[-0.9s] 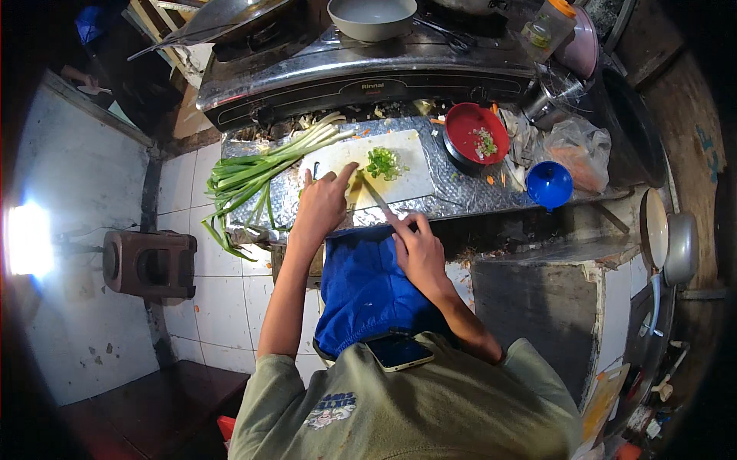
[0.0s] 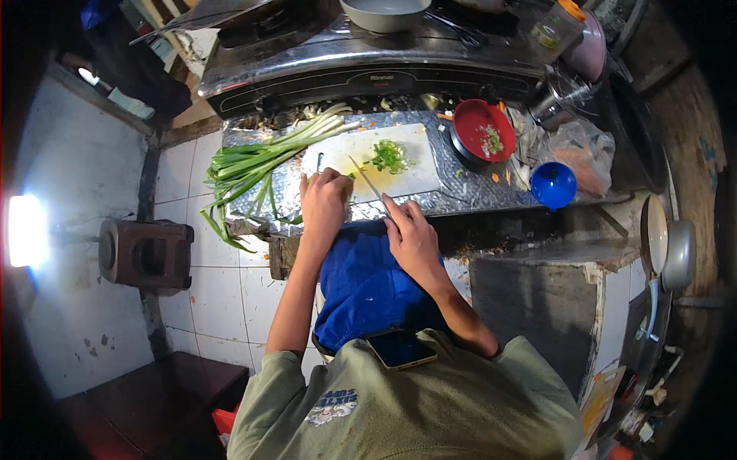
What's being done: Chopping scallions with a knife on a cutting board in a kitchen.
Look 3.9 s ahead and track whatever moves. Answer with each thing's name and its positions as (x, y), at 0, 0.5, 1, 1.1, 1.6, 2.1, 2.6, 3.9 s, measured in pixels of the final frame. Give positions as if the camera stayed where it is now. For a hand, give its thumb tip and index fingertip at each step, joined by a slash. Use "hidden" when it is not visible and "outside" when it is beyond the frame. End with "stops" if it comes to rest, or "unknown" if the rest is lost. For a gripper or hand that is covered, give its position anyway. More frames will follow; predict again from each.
kitchen knife: (374, 190) (363, 189) (363, 192) (360, 194) (359, 189) (375, 177) (355, 182) (351, 186)
right hand: (388, 222)/(385, 197) (379, 224)/(374, 199) (381, 235)/(372, 203) (381, 236)/(370, 203) (382, 231)/(370, 199) (391, 220)/(386, 190) (375, 221)/(365, 191) (371, 227)/(360, 193)

